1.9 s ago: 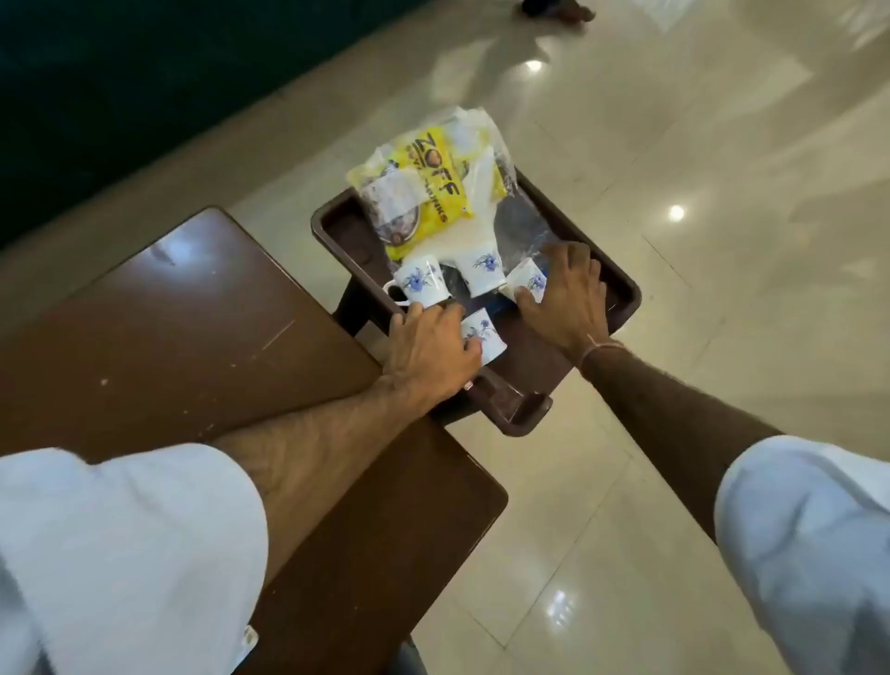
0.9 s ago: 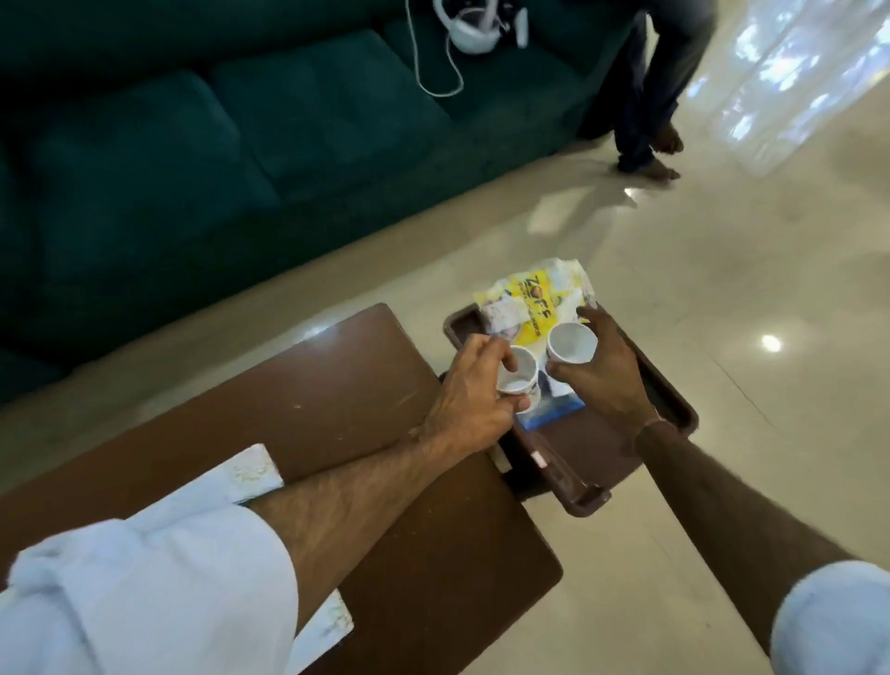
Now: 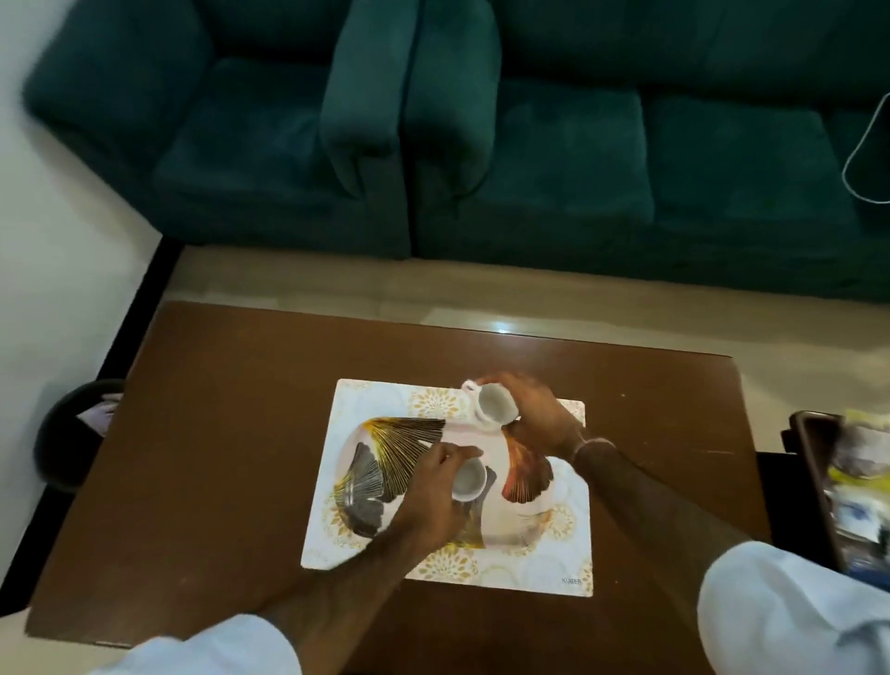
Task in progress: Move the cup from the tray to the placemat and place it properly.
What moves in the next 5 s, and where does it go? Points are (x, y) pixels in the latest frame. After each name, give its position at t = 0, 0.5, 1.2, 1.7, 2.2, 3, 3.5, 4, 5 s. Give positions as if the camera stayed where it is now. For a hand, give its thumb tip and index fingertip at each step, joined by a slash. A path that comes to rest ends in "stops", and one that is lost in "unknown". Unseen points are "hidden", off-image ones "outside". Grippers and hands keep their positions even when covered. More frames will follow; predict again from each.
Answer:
white cup with blue flowers: (469, 479) (440, 509) (429, 504) stops
white cup with blue flowers: (494, 405) (435, 459) (425, 457) hidden hidden hidden hidden hidden hidden
white cup with blue flowers: (861, 516) (861, 516) (861, 516) (861, 516) (861, 516) (875, 521) (854, 485) (628, 450) (485, 459)
white cup with blue flowers: outside outside outside outside outside outside outside (691, 469) (488, 509)
left hand: (477, 496)/(479, 452) (429, 530)/(436, 477) (427, 517)/(403, 464) (541, 402)/(531, 354) (770, 467)/(765, 411) (876, 540)/(863, 504) (841, 511)/(856, 461) (607, 471)/(641, 436) (474, 466)/(487, 423)
right hand: (501, 430)/(484, 387) (445, 480)/(417, 441) (440, 489)/(413, 422) (579, 413)/(590, 367) (806, 473)/(829, 437) outside (872, 500)/outside (653, 475)/(696, 455) (475, 536)/(503, 488)

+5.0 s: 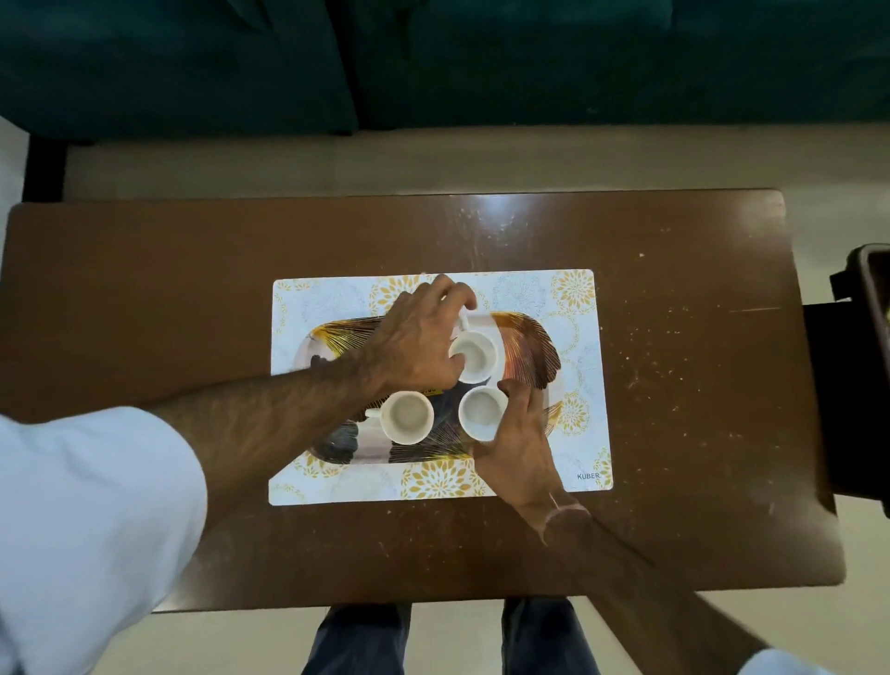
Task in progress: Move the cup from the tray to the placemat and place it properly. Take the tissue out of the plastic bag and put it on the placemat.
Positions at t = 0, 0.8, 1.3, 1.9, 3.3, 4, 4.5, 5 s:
white cup with blue flowers: (473, 355) (461, 360) (443, 347) (446, 348) (445, 351) stops
white cup with blue flowers: (483, 413) (458, 418) (444, 404) stops
left hand: (459, 366)/(470, 309) (407, 413)/(402, 379) (395, 392)/(399, 370) (401, 387)/(404, 365) (383, 334)/(383, 333) (523, 270)/(508, 231) (826, 313)/(814, 265) outside
right hand: (470, 447)/(499, 387) (459, 395)/(456, 372) (446, 385)/(440, 364) (445, 382)/(445, 365) (454, 327)/(463, 322) (558, 264)/(570, 244) (880, 289)/(883, 278) outside

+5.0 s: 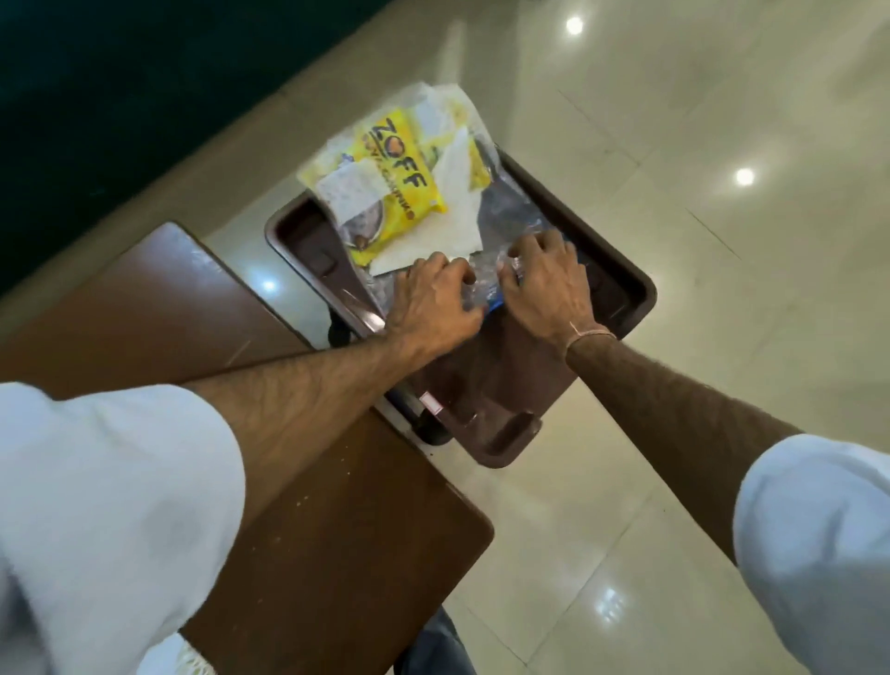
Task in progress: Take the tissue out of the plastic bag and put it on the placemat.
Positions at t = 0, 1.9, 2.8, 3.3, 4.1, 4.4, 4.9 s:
white folded tissue: (445, 223) (457, 194) (293, 370) outside outside outside outside
clear zip bag with blue seal: (438, 209) (430, 201) (468, 201) stops
left hand: (482, 306)/(466, 283) (462, 230)/(457, 224) (274, 345)/(294, 317) outside outside outside outside
right hand: (505, 267)/(518, 257) (472, 246)/(479, 241) (264, 321)/(283, 175) outside outside outside outside/(20, 637)

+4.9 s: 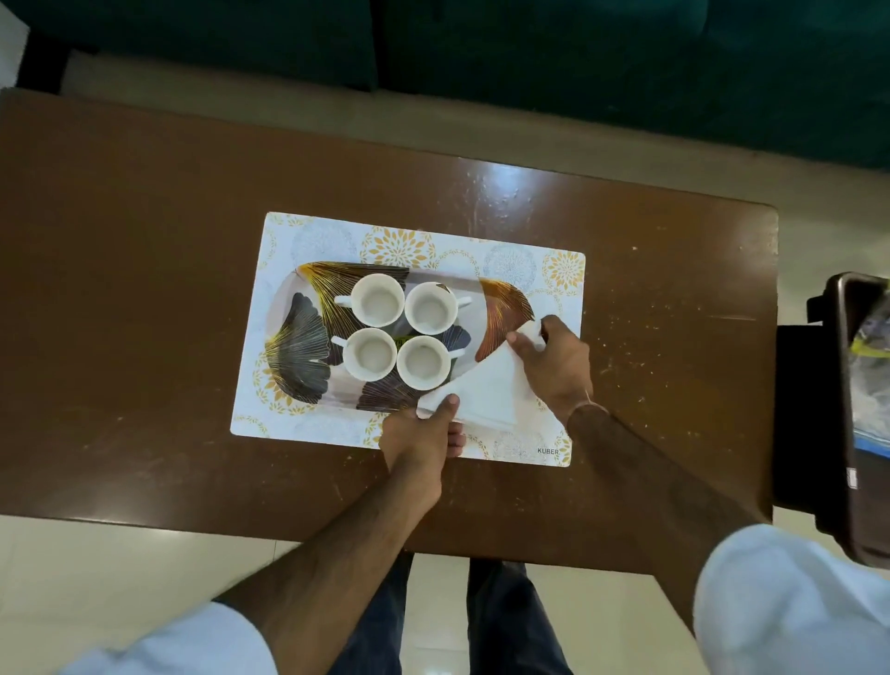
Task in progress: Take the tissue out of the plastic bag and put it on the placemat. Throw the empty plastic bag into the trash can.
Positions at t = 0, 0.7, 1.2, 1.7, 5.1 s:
white folded tissue: (484, 387) (485, 377) (511, 398) (511, 398) hidden
clear zip bag with blue seal: (872, 383) (872, 383) (872, 383) (872, 383) (772, 363)
yellow Zoff snack bag: (873, 331) (873, 331) (873, 331) (873, 331) outside
left hand: (453, 396)/(445, 412) (455, 387)/(450, 428) (580, 206)/(555, 240) unknown
right hand: (510, 328)/(532, 336) (507, 329)/(546, 320) (727, 181)/(745, 149) unknown

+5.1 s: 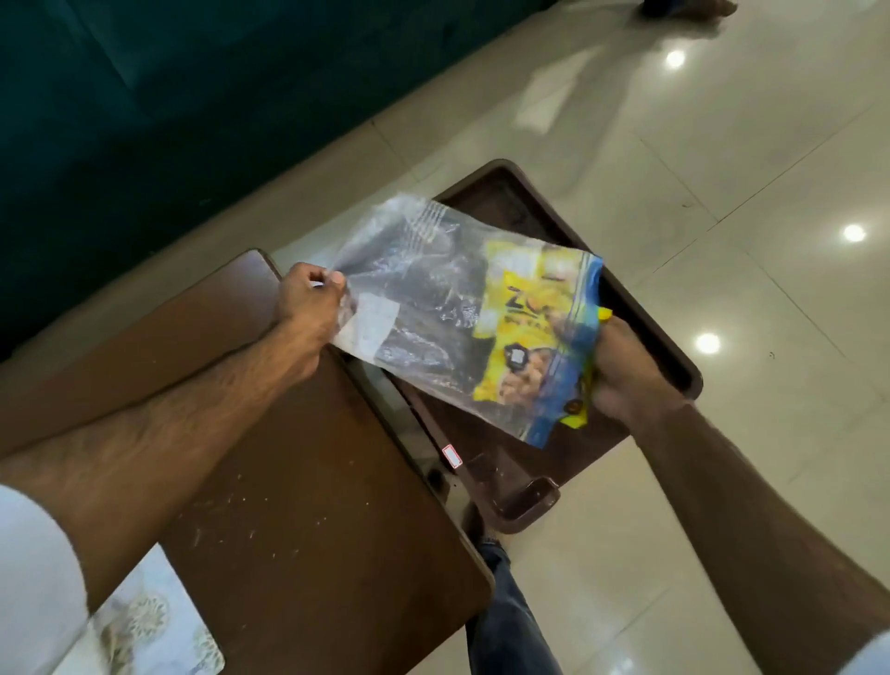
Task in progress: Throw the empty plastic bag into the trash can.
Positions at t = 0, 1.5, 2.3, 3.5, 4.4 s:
clear zip bag with blue seal: (459, 313) (252, 268) hidden hidden hidden
yellow Zoff snack bag: (535, 338) (562, 390) stops
left hand: (334, 270)/(334, 276) (175, 316)/(139, 290) unknown
right hand: (550, 326)/(534, 321) (363, 157)/(347, 98) unknown

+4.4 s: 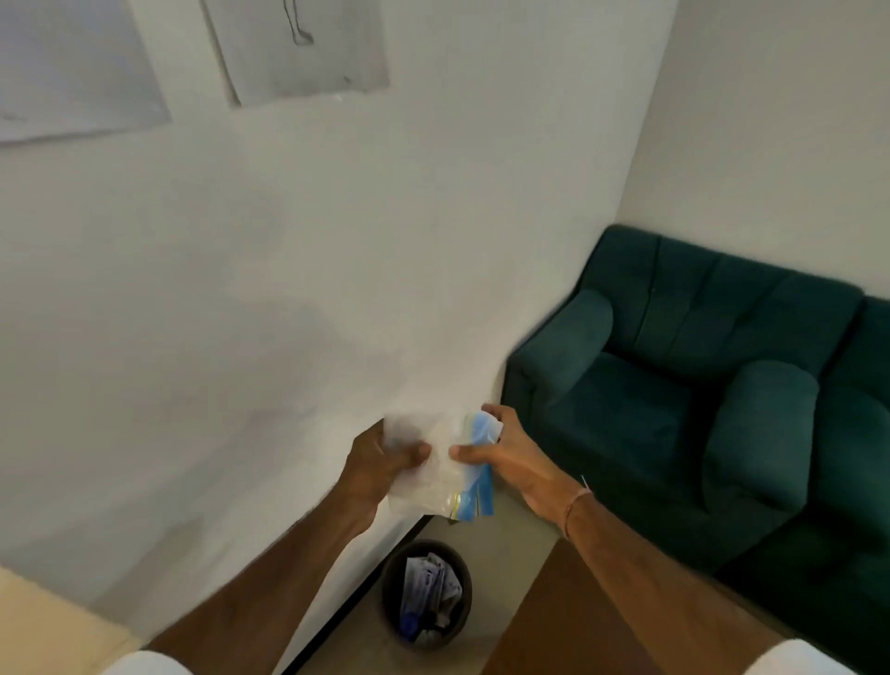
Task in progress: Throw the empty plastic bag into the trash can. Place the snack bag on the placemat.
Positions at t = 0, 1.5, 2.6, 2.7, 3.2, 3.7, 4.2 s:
clear zip bag with blue seal: (439, 463) (427, 594) hidden hidden hidden hidden hidden
left hand: (435, 458)/(421, 435) (415, 605)/(416, 590) (722, 448)/(717, 389) (828, 466)/(820, 389) outside unknown
right hand: (448, 453)/(479, 416) (425, 620)/(433, 586) (769, 478)/(810, 431) outside unknown

